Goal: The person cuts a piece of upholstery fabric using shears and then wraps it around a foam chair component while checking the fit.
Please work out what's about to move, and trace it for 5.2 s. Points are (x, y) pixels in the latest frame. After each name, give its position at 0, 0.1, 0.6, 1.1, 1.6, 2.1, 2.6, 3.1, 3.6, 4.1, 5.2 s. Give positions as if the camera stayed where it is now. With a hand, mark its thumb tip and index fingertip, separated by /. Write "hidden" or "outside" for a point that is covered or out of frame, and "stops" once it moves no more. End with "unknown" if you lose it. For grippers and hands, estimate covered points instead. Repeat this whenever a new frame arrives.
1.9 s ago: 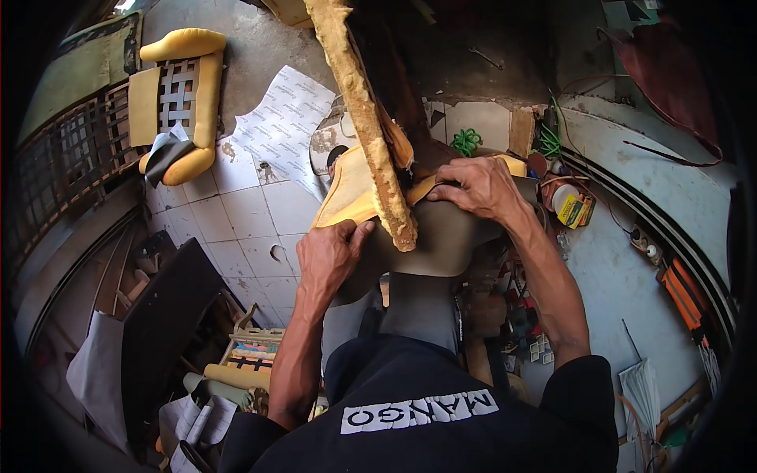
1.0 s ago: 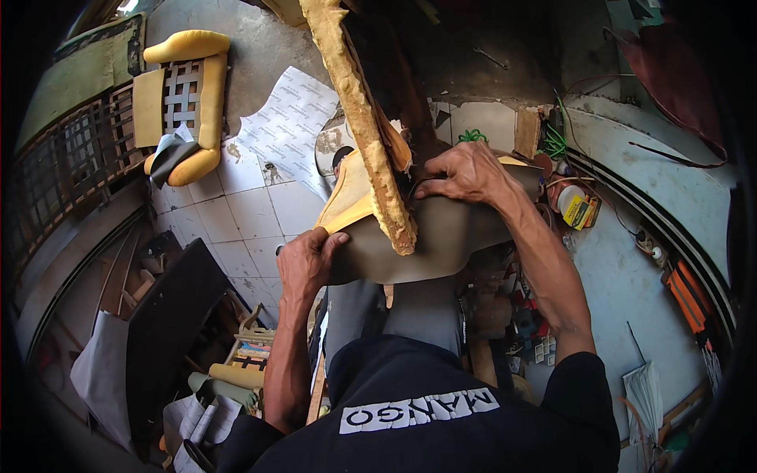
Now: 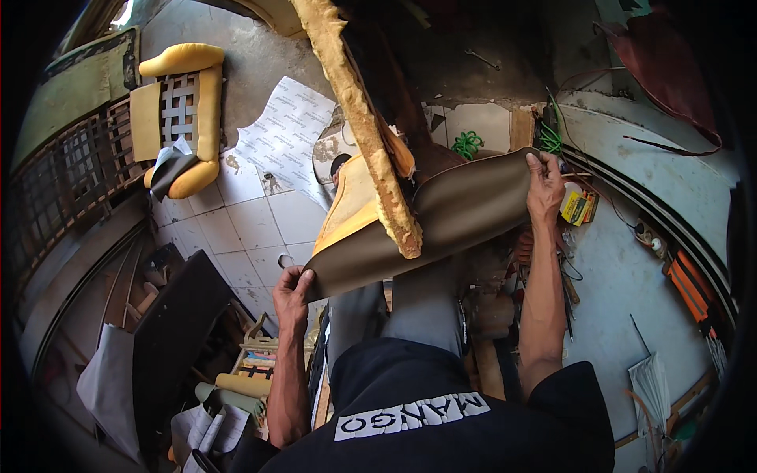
dark olive-brown upholstery fabric piece: (426, 225) (430, 223) (439, 226) (428, 232) (430, 234) (431, 236) (434, 233) (427, 235) (426, 232) (429, 237) (440, 210)
left hand: (312, 267)/(309, 267) (314, 267)/(311, 266) (316, 263)/(318, 262) (367, 229)/(355, 214) (379, 224)/(367, 217) (374, 221)/(364, 220) (369, 220)/(362, 219) (369, 219)/(356, 220) (365, 217)/(359, 213) (378, 222)/(376, 211) (366, 213)/(362, 199)
right hand: (533, 154)/(536, 155) (536, 154)/(539, 153) (543, 148)/(544, 150) (442, 182)/(445, 154) (431, 190)/(436, 184) (432, 192)/(436, 183) (433, 187)/(436, 176) (441, 198)/(450, 174) (432, 202)/(444, 163) (435, 206)/(434, 197) (519, 173)/(517, 166)

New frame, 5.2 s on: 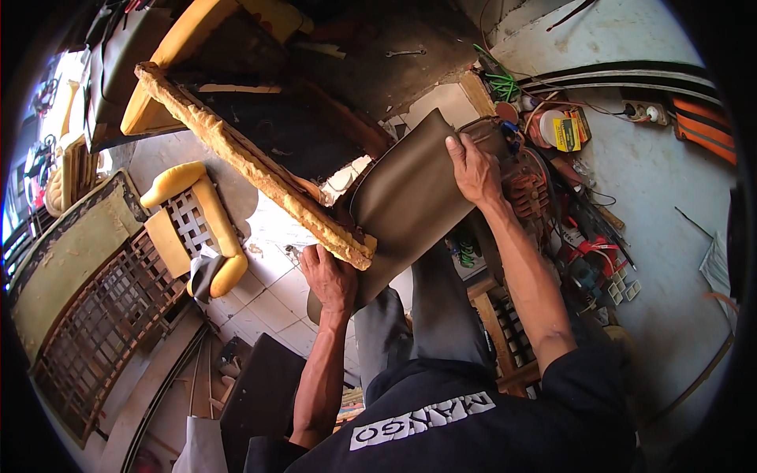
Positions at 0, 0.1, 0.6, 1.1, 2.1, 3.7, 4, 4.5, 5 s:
dark olive-brown upholstery fabric piece: (400, 213) (397, 212) (385, 224) (399, 219) (395, 212) (400, 261) (397, 267) (361, 325) (234, 179)
left hand: (341, 248)/(330, 238) (333, 251)/(325, 244) (302, 266)/(303, 273) (322, 289)/(315, 303) (311, 285)/(309, 299) (366, 252)/(359, 250) (360, 246)/(355, 246) (312, 298)/(310, 291) (216, 179)/(194, 149)
right hand: (450, 136)/(455, 130) (449, 132)/(454, 126) (450, 124)/(454, 124) (469, 169)/(478, 154) (468, 167)/(471, 159) (406, 226)/(405, 217) (397, 217)/(401, 211) (382, 287)/(387, 285) (245, 172)/(242, 170)

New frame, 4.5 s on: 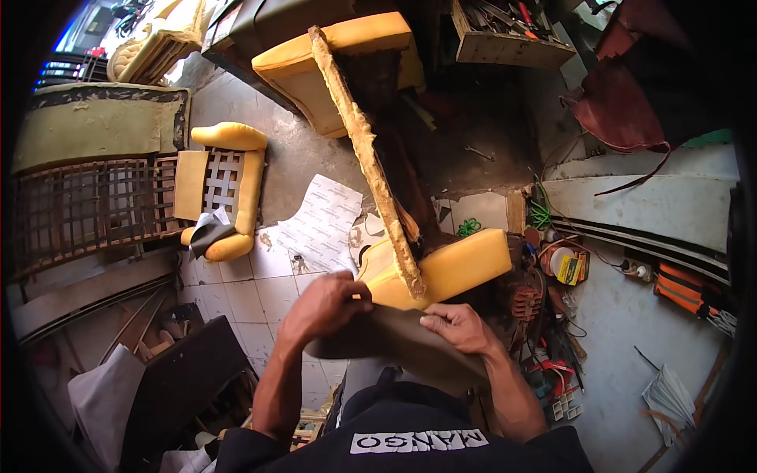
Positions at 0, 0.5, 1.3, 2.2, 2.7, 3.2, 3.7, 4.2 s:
dark olive-brown upholstery fabric piece: (393, 338) (379, 184) (244, 249) (309, 348) (261, 324) (268, 285) (291, 322) (293, 320)
orange-handled shears: hidden hidden outside outside (360, 184) (311, 288) (316, 295) (318, 310)
left hand: (368, 302)/(367, 296) (366, 175)/(363, 142) (243, 264)/(244, 260) (304, 358)/(304, 355) (244, 321)/(237, 320) (298, 302)/(289, 298) (307, 328)/(301, 327) (309, 314)/(302, 315)
right hand: (422, 317)/(420, 319) (390, 186)/(381, 182) outside outside (357, 207)/(359, 177) (316, 300)/(317, 291) (316, 301)/(324, 294) (318, 316)/(327, 306)

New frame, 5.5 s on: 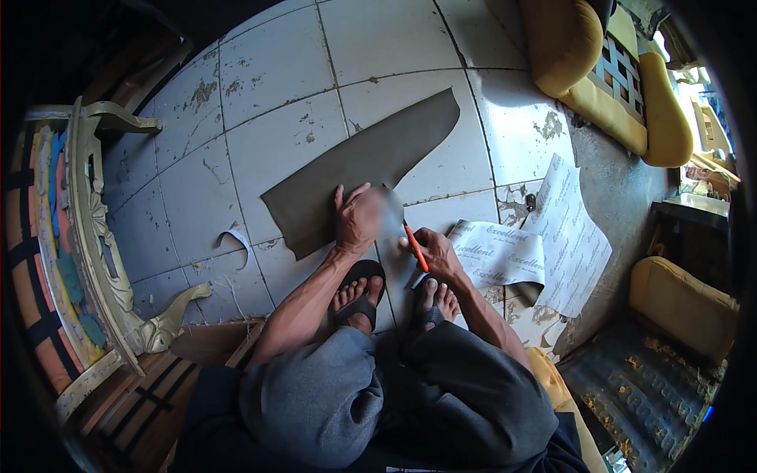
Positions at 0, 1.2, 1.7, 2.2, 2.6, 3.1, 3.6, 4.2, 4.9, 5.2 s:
dark olive-brown upholstery fabric piece: (358, 163) (446, 171) (445, 169) (445, 170) (445, 171) (444, 171) (406, 165) (359, 159) (581, 208) hidden
orange-handled shears: (408, 232) (457, 215) (456, 215) (456, 211) (462, 206) (465, 201) (468, 197) (479, 159) stops
left hand: (381, 198)/(380, 194) (438, 193)/(445, 169) (439, 195)/(443, 169) unknown
right hand: (400, 238)/(413, 243) (449, 210)/(437, 225) (447, 209)/(436, 227) (450, 205)/(436, 223) (455, 200)/(444, 218) (460, 196)/(447, 216) (464, 192)/(451, 212) (504, 257)/(516, 233) (655, 306)/(629, 218) unknown

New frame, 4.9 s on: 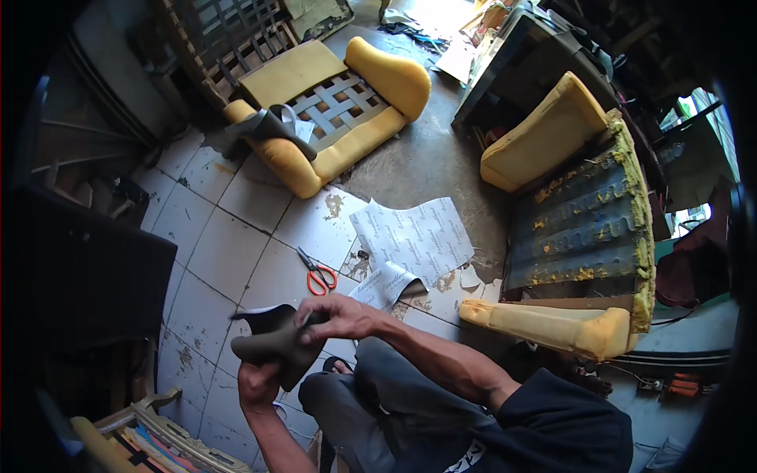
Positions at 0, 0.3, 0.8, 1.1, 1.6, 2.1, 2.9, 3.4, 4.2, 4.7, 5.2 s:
dark olive-brown upholstery fabric piece: (278, 341) (483, 395) (619, 425) (608, 375) (631, 400) (601, 368) (608, 346) (613, 342) (616, 331) (619, 328) (614, 334)
left hand: (275, 358)/(274, 328) (317, 410)/(284, 366) (583, 451)/(569, 426) (596, 389)/(576, 361) (587, 406)/(579, 406) (583, 354)/(563, 381) (591, 325)/(563, 345) (592, 323)/(570, 340) (577, 326)/(568, 328) (578, 325)/(574, 326) (585, 322)/(582, 321)
right hand: (305, 338)/(293, 322) (449, 431)/(414, 418) (648, 386)/(640, 382) (636, 356)/(626, 356) (658, 359)/(651, 359) (615, 332)/(614, 333) (616, 310)/(616, 309) (620, 301)/(621, 296) (635, 302)/(636, 298) (637, 303)/(639, 296) (618, 310)/(617, 305)

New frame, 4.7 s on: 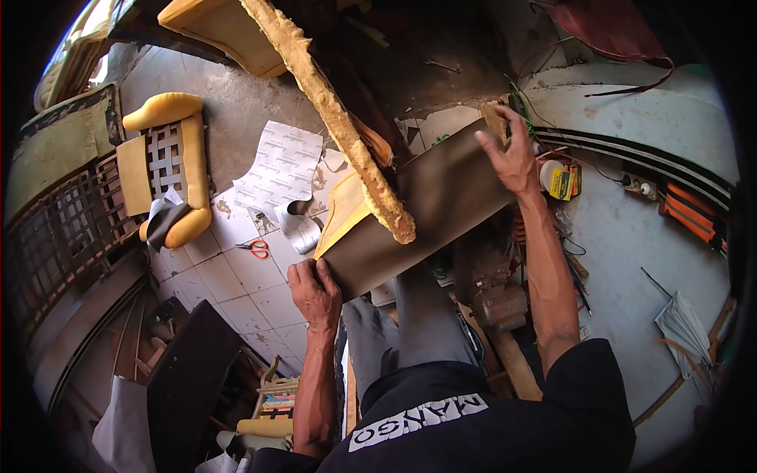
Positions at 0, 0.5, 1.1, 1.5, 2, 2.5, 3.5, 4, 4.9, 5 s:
left hand: (320, 259)/(315, 262) (327, 251)/(325, 251) (337, 243)/(327, 238) (373, 221)/(369, 213) (366, 216)/(364, 209) (369, 216)/(365, 210) (367, 218)/(354, 209) (344, 234)/(337, 232) (329, 229)/(321, 229) (331, 228)/(323, 229)
right hand: (480, 130)/(498, 104) (427, 170)/(428, 159) (437, 185)/(444, 154) (423, 186)/(416, 168) (415, 175)/(411, 165) (436, 196)/(446, 158) (473, 162)/(487, 141) (416, 183)/(424, 147) (479, 142)/(492, 126) (482, 141)/(494, 127)

